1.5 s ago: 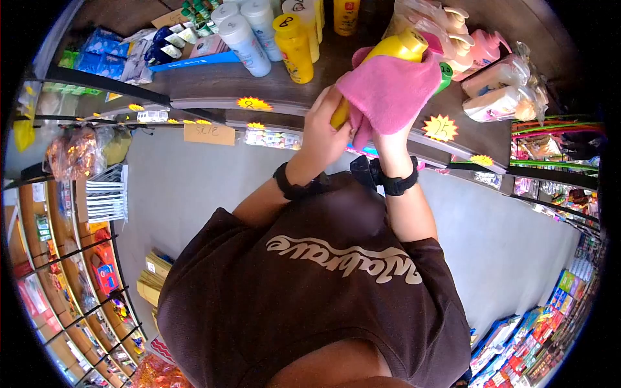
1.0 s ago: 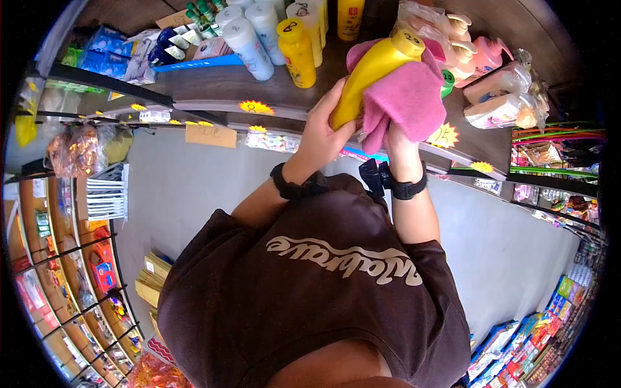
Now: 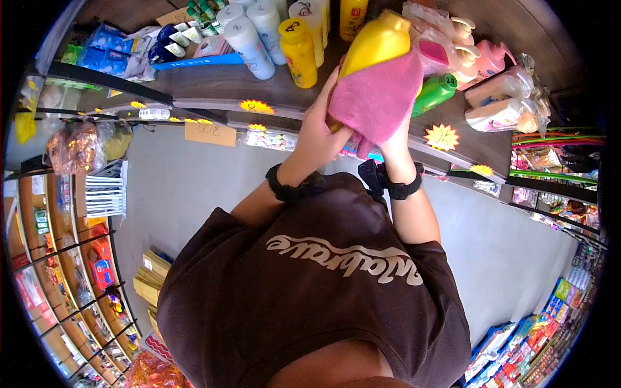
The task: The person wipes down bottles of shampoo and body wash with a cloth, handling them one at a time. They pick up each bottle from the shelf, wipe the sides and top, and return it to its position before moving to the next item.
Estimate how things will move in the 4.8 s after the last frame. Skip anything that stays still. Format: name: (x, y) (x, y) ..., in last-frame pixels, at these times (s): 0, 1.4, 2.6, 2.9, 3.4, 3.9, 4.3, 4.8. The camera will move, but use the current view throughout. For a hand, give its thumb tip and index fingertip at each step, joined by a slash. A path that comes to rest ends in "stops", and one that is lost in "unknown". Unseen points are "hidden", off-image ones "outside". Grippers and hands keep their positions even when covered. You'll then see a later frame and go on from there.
pink cleaning cloth: (376, 99) (453, 108) (465, 113) (463, 116) (447, 110) (429, 106) (404, 109) (321, 134)
yellow oval bottle: (371, 56) (364, 70) (376, 64) stops
yellow cylindrical bottle marked 8: (352, 18) (352, 18) outside (356, 15) (328, 66) (317, 72) (305, 79) (238, 118)
left hand: (356, 116)/(339, 71) (363, 87)/(350, 62) (373, 7)/outside (371, 21)/(370, 2) (362, 67)/(353, 44) (341, 82)/(321, 60) (337, 89)/(312, 58) (299, 110)/(302, 75)
right hand: (361, 89)/(383, 59) (467, 120)/(470, 101) (455, 114)/(472, 108) (453, 118)/(471, 109) (449, 126)/(461, 104) (416, 123)/(440, 99) (372, 105)/(406, 75) (287, 121)/(326, 74)

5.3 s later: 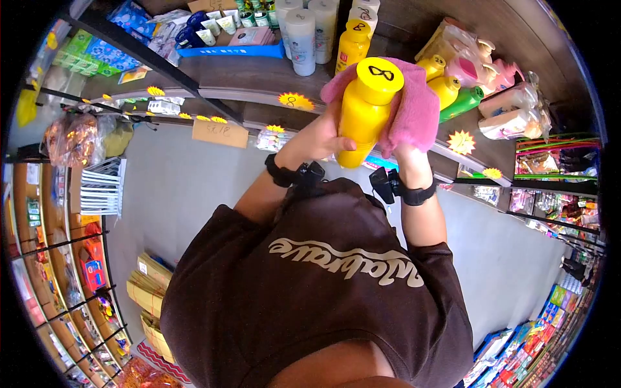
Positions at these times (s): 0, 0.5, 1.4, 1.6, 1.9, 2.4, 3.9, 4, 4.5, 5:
pink cleaning cloth: (412, 112) (373, 136) (368, 127) (382, 122) (402, 124) (411, 114) (398, 118) (404, 121) (446, 126) (481, 144)
yellow cylindrical bottle marked 8: (365, 113) (343, 83) (354, 61) (378, 67) (386, 86) (379, 102) (413, 63) (411, 65) (461, 90) (426, 48)
left hand: (358, 144)/(362, 87) (310, 70)/(327, 53) (334, 63)/(348, 51) (349, 90)/(355, 67) (383, 154)/(369, 72) (370, 163)/(377, 92) (378, 68)/(382, 53) (374, 67)/(388, 60) (430, 105)/(420, 71) (409, 43)/(400, 21)
right hand: (369, 93)/(380, 65) (341, 125)/(375, 78) (341, 136)/(351, 105) (346, 119)/(369, 84) (392, 89)/(426, 70) (396, 95)/(430, 74) (389, 117)/(401, 85) (396, 122)/(409, 89) (437, 117)/(440, 94) (496, 154)/(488, 133)

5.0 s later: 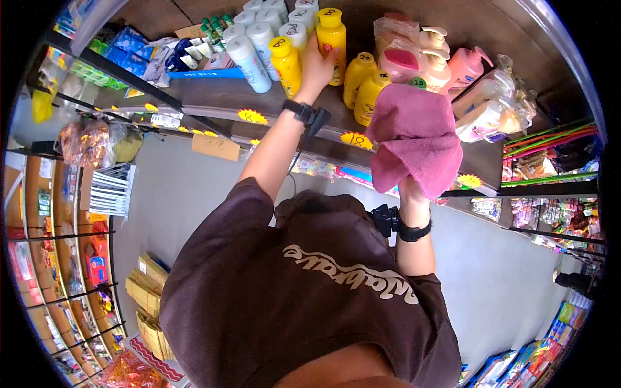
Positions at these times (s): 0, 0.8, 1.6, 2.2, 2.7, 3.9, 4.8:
pink cleaning cloth: (415, 139) hidden hidden hidden (412, 118) (417, 115) (417, 112)
yellow oval bottle: (358, 78) (358, 78) (358, 78) (358, 78) (358, 78) (358, 78) (350, 66)
yellow cylindrical bottle marked 8: (331, 47) (334, 28) (300, 13) stops
yellow cylindrical bottle marked 8: (286, 66) (286, 66) (286, 66) (294, 69) (328, 59) (320, 36) (320, 36)
left hand: (338, 47)/(325, 28) (345, 44)/(327, 29) (338, 43)/(330, 33) (302, 83)/(284, 68) (334, 84)/(317, 71) (342, 78)/(337, 62) (354, 87)/(347, 70)

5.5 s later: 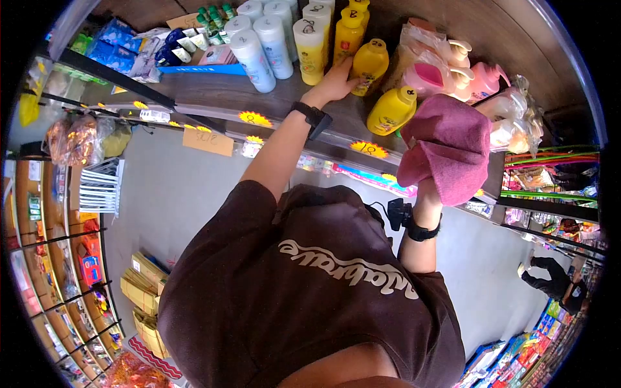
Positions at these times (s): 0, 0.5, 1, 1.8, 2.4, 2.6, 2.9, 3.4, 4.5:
pink cleaning cloth: (446, 147) (447, 148) (452, 151) (459, 152) (462, 144) (446, 139) (446, 139) (446, 140) (433, 138)
yellow oval bottle: (369, 67) (371, 62) (373, 59) (385, 18) stops
yellow oval bottle: (391, 111) (391, 111) (391, 111) (391, 111) (377, 89) (374, 77) (375, 73) (377, 65) (380, 50)
left hand: (362, 78)/(354, 58) (359, 76)/(352, 58) (361, 73)/(352, 64) (359, 76)/(350, 68) (379, 101)/(369, 74) (375, 89)/(363, 62) (371, 91)/(358, 64) (374, 80)/(363, 55) (384, 77)/(372, 61)
right hand: (439, 148)/(465, 134) (440, 147)/(467, 134) (446, 153)/(472, 139) (456, 153)/(472, 140) (458, 132)/(470, 123) (446, 124)/(457, 117) (440, 123)/(453, 114) (438, 125)/(460, 113) (431, 118)/(447, 104)

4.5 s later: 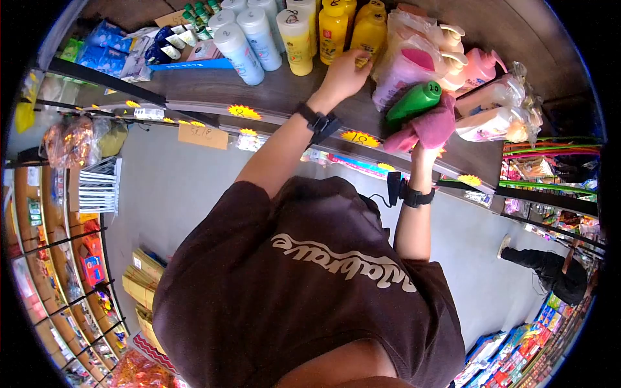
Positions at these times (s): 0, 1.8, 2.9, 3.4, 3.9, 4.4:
pink cleaning cloth: (425, 126) hidden (430, 130) (433, 140) (441, 158) (471, 159)
yellow oval bottle: (368, 37) (372, 15) stops
green bottle: (413, 101) (366, 47) stops
left hand: (372, 64)/(360, 48) (365, 63)/(350, 40) (343, 53)/(319, 33) (360, 68)/(341, 42) (402, 93)/(392, 65) (396, 94)/(390, 74)

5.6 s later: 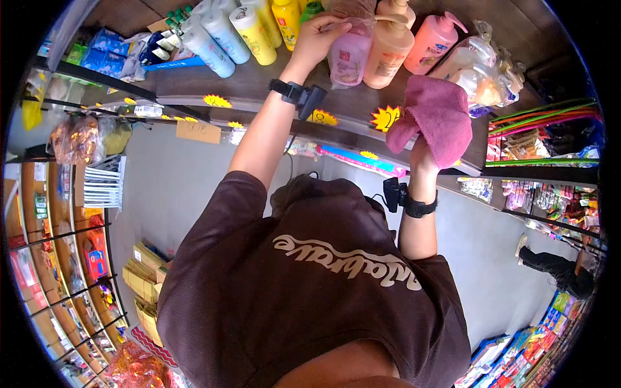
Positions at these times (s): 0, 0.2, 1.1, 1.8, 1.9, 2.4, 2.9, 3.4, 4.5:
pink cleaning cloth: (435, 116) (430, 115) (437, 109) (403, 62) (397, 57) (401, 53) (416, 71) (423, 79) (421, 74)
peach pump bottle: (387, 53) (387, 53) (388, 55) (385, 56) (381, 54) (380, 49) (399, 59) (403, 61) (398, 62)
left hand: (350, 27)/(347, 22) (348, 25)/(346, 22) (398, 41)/(404, 13) (400, 42)/(400, 8) (390, 46)/(383, 22) (383, 77)/(372, 55) (403, 88)/(387, 57) (419, 93)/(402, 45) (408, 84)/(391, 45)
right hand: (442, 120)/(446, 106) (437, 118)/(442, 104) (439, 106)/(445, 96) (396, 48)/(402, 36) (399, 42)/(403, 29) (410, 39)/(406, 32) (425, 49)/(419, 42) (431, 56)/(425, 49) (425, 57)/(421, 52)

